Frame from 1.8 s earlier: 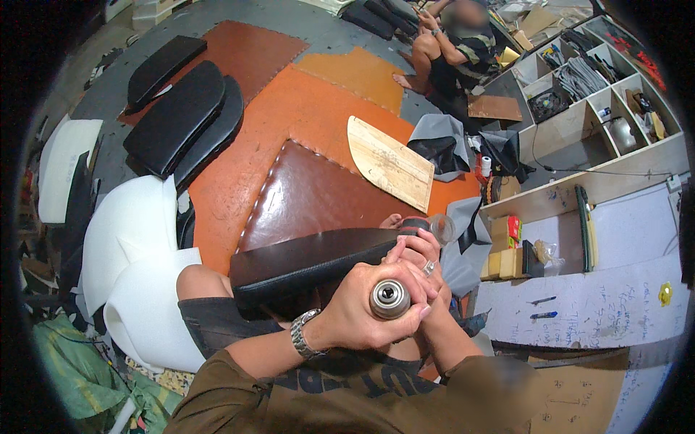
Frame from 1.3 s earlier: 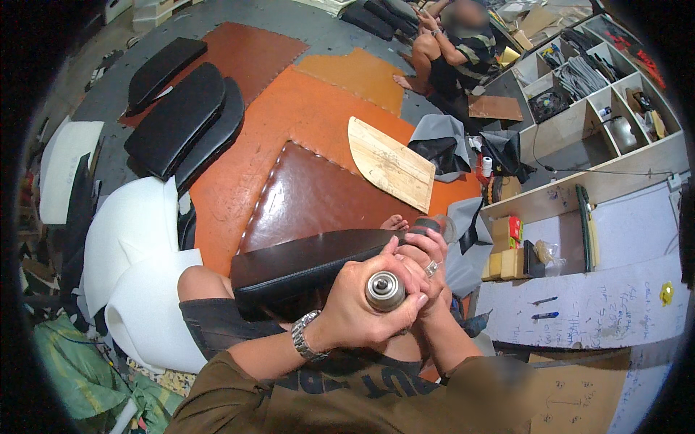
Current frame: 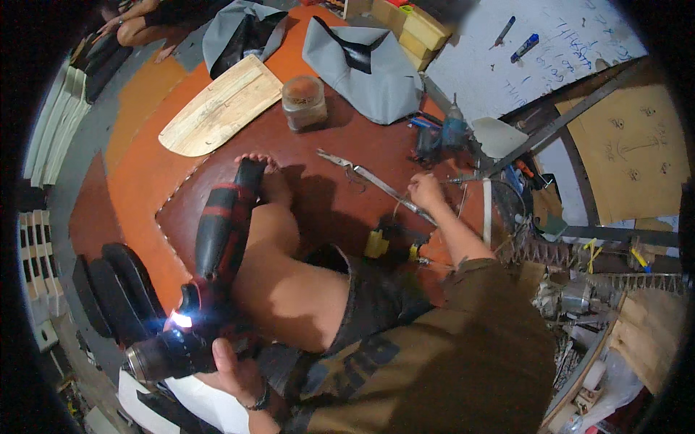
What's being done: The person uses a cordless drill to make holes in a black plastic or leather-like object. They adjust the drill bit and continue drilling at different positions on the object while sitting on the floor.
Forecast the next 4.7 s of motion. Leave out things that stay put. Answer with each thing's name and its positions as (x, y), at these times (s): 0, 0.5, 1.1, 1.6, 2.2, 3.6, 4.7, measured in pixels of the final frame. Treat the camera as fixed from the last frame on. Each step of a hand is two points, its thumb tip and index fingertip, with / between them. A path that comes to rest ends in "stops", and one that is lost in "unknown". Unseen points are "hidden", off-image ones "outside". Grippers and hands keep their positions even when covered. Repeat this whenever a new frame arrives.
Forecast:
red and black cordless drill: (206, 304) (210, 313) (221, 298) (217, 292) (230, 334) (260, 319) (259, 323)
metal hammer with black grip: hidden hidden (463, 89) (502, 33) (306, 339) (300, 283) (299, 289)
left hand: (211, 344)/(175, 316) (215, 331)/(177, 323) (232, 316)/(183, 307) (251, 316)/(201, 293) (252, 346)/(229, 331) (300, 340)/(230, 312) (294, 342)/(234, 313)
right hand: (405, 185)/(408, 178) (417, 120)/(423, 119) (437, 86)/(441, 87) (475, 50)/(473, 63) (278, 301)/(254, 318) (280, 279)/(239, 288) (279, 283)/(240, 292)

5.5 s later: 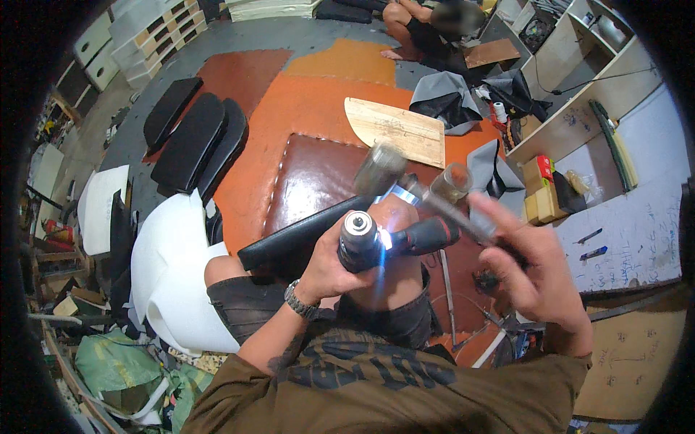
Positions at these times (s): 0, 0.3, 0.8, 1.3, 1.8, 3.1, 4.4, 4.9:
red and black cordless drill: (382, 243) (381, 243) (384, 244) (385, 243) (384, 243) (373, 237) (362, 251) (369, 237)
metal hammer with black grip: (434, 202) (425, 225) (428, 202) (522, 102) (459, 139) (445, 264) hidden hidden
left hand: (379, 271)/(375, 225) (379, 274)/(376, 227) (379, 273)/(376, 227) (383, 274)/(378, 232) (381, 274)/(377, 232) (367, 259)/(362, 218) (353, 249)/(366, 229) (348, 221)/(363, 211)
right hand: (490, 255)/(475, 206) (490, 252)/(467, 207) (507, 260)/(474, 208) (536, 224)/(524, 156) (512, 228)/(499, 186) (444, 268)/(450, 256) (344, 288)/(335, 212) (352, 265)/(342, 213)

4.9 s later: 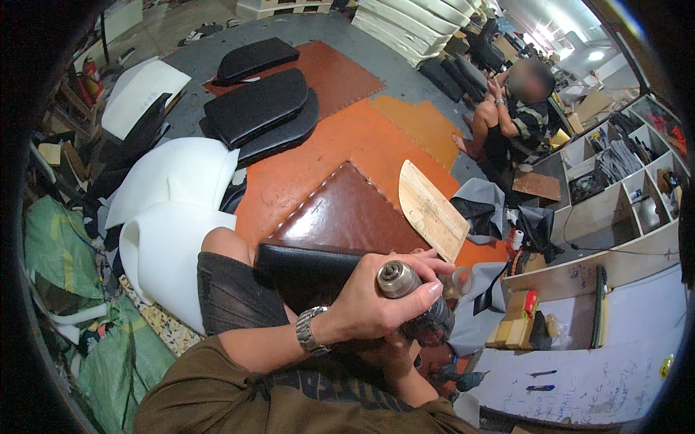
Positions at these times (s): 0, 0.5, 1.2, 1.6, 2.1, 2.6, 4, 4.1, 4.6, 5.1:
red and black cordless drill: (424, 309) (412, 311) (390, 311) (389, 302) (385, 301) (385, 305) (380, 309) (378, 314) (378, 328) (386, 326)
thin twist drill bit: hidden hidden hidden hidden hidden hidden (353, 204) (351, 213) (356, 236) hidden
left hand: (432, 294)/(438, 289) (439, 311)/(438, 257) (375, 268)/(384, 264) (361, 257)/(368, 256) (394, 265)/(396, 262) (412, 265)/(407, 254) (350, 188)/(360, 191) (346, 198)/(359, 202) (352, 226)/(368, 228) (360, 246)/(374, 232)
right hand: (398, 324)/(390, 271) (430, 318)/(379, 293) (401, 309)/(363, 322) (393, 308)/(352, 317) (368, 314)/(337, 313) (390, 307)/(354, 319) (358, 303)/(353, 295) (353, 306)/(352, 289) (346, 320)/(362, 296) (342, 323)/(354, 301)

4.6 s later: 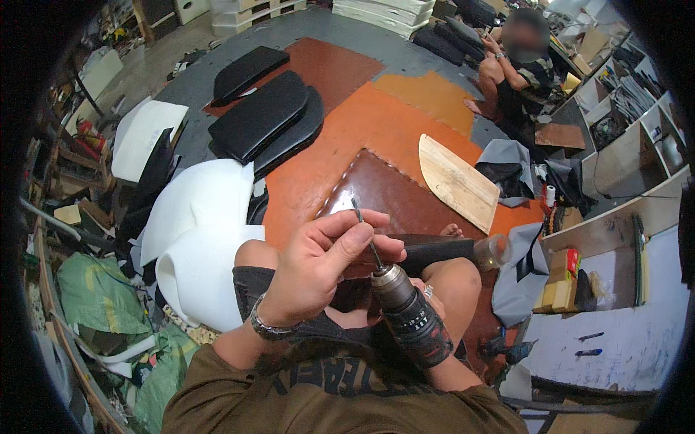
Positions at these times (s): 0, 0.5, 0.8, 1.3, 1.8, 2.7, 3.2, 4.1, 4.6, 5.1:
red and black cordless drill: (412, 317) (419, 314) (420, 327) (431, 333) (429, 328) (392, 298) (395, 302) (378, 307) (365, 305) (387, 315)
left hand: (360, 225)/(379, 222) (371, 244)/(386, 225) (423, 328)/(430, 289) (430, 332)/(436, 295) (422, 328)/(430, 284) (370, 276)/(382, 269) (380, 290)/(391, 283) (369, 296)/(380, 276) (359, 287)/(365, 291) (361, 294)/(379, 303)
right hand: (379, 313)/(391, 287) (376, 316)/(384, 293) (398, 313)/(383, 308) (402, 311)/(391, 298) (400, 310)/(391, 291) (378, 299)/(389, 266) (374, 305)/(388, 274) (370, 307)/(374, 284) (374, 299)/(376, 275) (374, 307)/(383, 294)

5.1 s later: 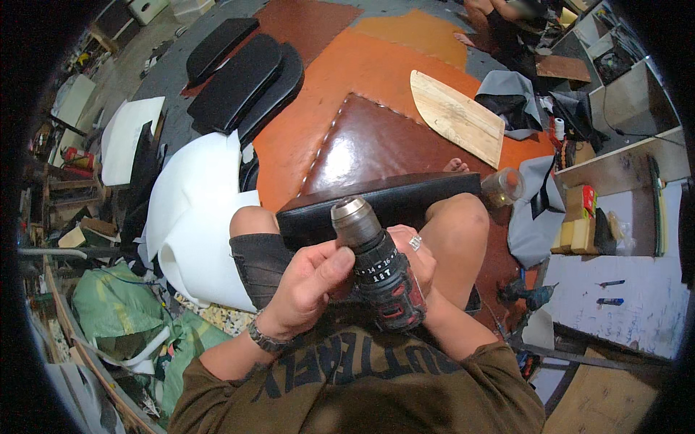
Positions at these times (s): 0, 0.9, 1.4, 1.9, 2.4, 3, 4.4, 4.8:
red and black cordless drill: (381, 268) (399, 314) (446, 264) (421, 298) (412, 298) (406, 283) (386, 286) (385, 289)
thin twist drill bit: hidden hidden hidden (362, 249) (325, 219) (347, 197) (330, 202) (339, 205)
left hand: (343, 248)/(370, 255) (379, 344)/(397, 282) (410, 325)/(419, 295) (348, 256)/(380, 227) (331, 224)/(339, 210) (353, 208)/(382, 185) (393, 237)/(394, 246) (391, 240)/(387, 251)
right hand: (369, 260)/(376, 244) (381, 284)/(378, 267) (400, 264)/(397, 246) (382, 284)/(385, 262) (408, 251)/(372, 237) (393, 253)/(384, 247) (376, 265)/(364, 245) (388, 254)/(375, 240)

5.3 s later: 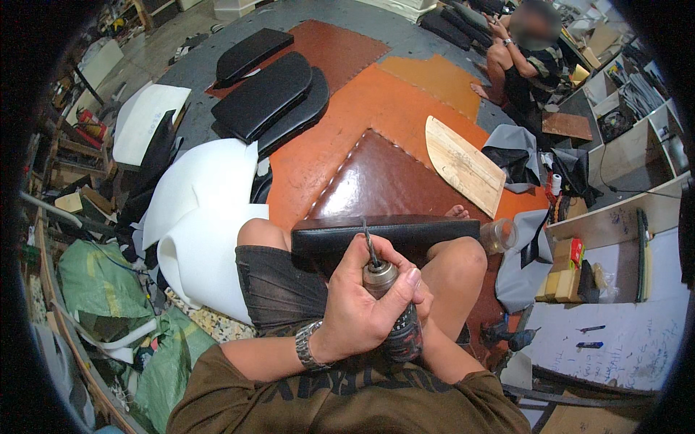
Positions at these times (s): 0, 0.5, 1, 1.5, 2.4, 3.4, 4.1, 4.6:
red and black cordless drill: (397, 317) (399, 313) (423, 283) (418, 284) (419, 281) (405, 310) (409, 314) (413, 312)
thin twist drill bit: (369, 242) (350, 231) (362, 250) (359, 258) (356, 218) (367, 232) (371, 244) (362, 248)
left hand: (414, 274)/(400, 252) (361, 232)/(394, 226) (421, 280)/(426, 232) (437, 265)/(430, 264) (427, 257)/(418, 241) (422, 264)/(415, 274) (426, 282)/(420, 256) (427, 269)/(418, 283)
right hand: (397, 280)/(377, 276) (376, 292)/(366, 283) (426, 316)/(385, 311) (407, 311)/(384, 261) (380, 312)/(377, 278) (395, 275)/(377, 266) (395, 282)/(382, 265) (403, 284)/(394, 276)

